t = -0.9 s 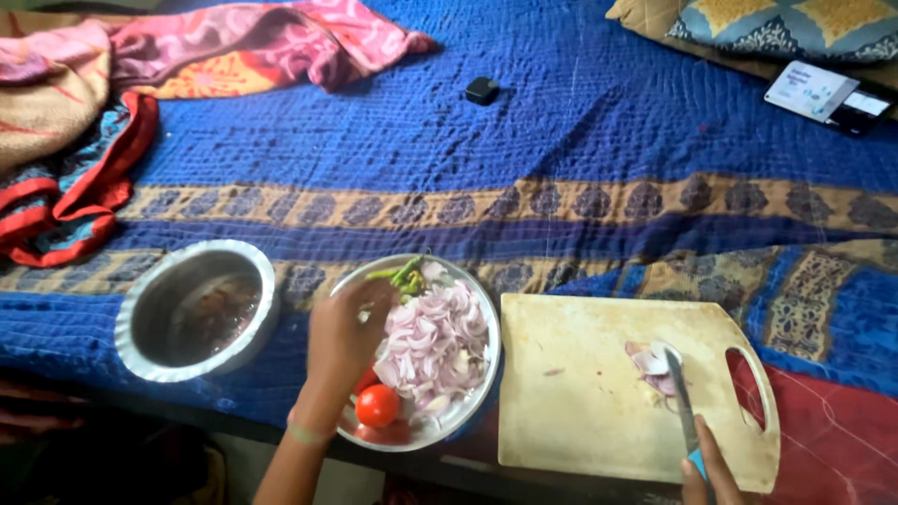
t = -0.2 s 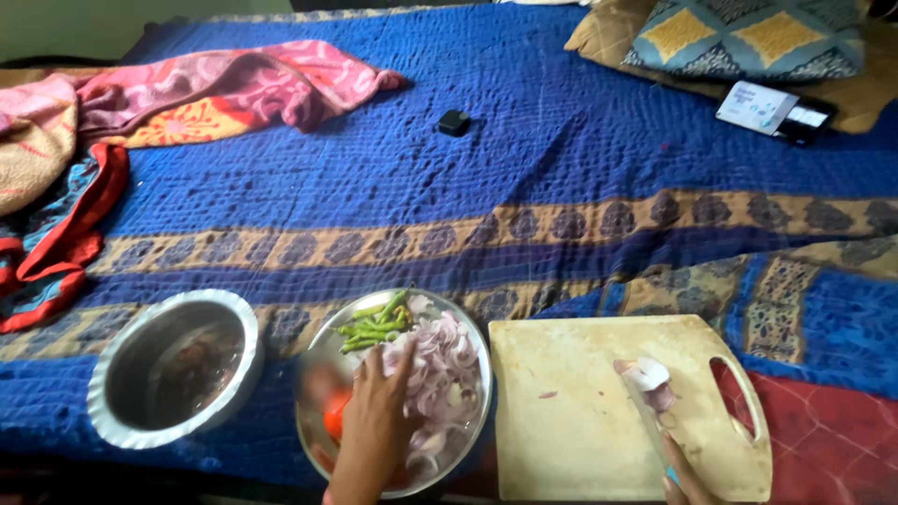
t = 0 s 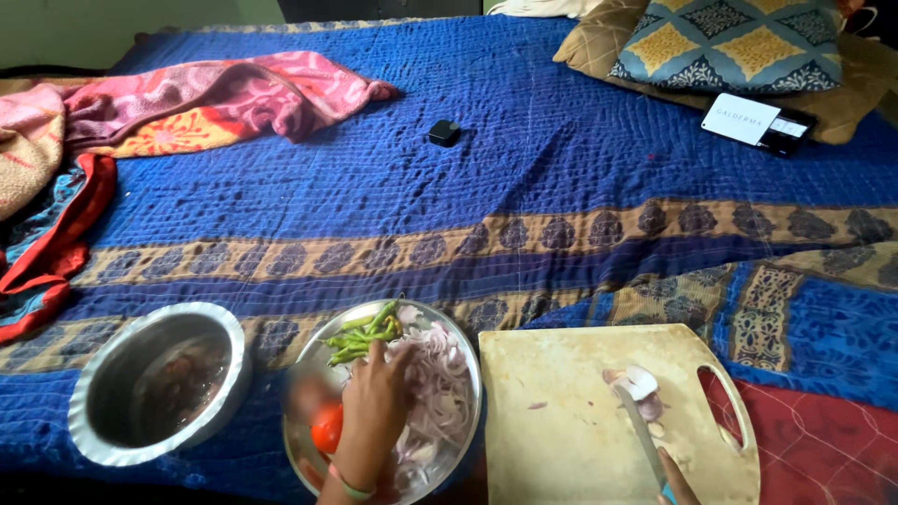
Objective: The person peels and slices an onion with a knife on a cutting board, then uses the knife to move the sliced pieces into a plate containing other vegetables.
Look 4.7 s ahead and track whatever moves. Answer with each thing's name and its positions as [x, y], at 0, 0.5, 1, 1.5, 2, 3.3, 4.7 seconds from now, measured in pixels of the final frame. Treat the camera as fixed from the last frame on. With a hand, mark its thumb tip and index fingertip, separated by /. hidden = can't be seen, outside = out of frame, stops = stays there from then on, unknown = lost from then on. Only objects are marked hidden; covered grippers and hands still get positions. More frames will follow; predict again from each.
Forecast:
knife with blue handle: [647, 446] [651, 437] [652, 433] [653, 433] [644, 435] [661, 455] [692, 443]
red tomato: [361, 452] [361, 452] [361, 452] [361, 452] [359, 450] [540, 475] hidden
left hand: [410, 400]/[412, 344] [381, 338]/[397, 325] [401, 344]/[400, 320] [416, 352]/[400, 317] [355, 453]/[341, 415] [526, 443]/[525, 411] outside
right hand: [655, 471]/[663, 428] [652, 475]/[656, 426] [667, 482]/[668, 440] [672, 483]/[674, 443] [663, 492]/[661, 453] outside/[681, 473] [687, 468]/[699, 423]

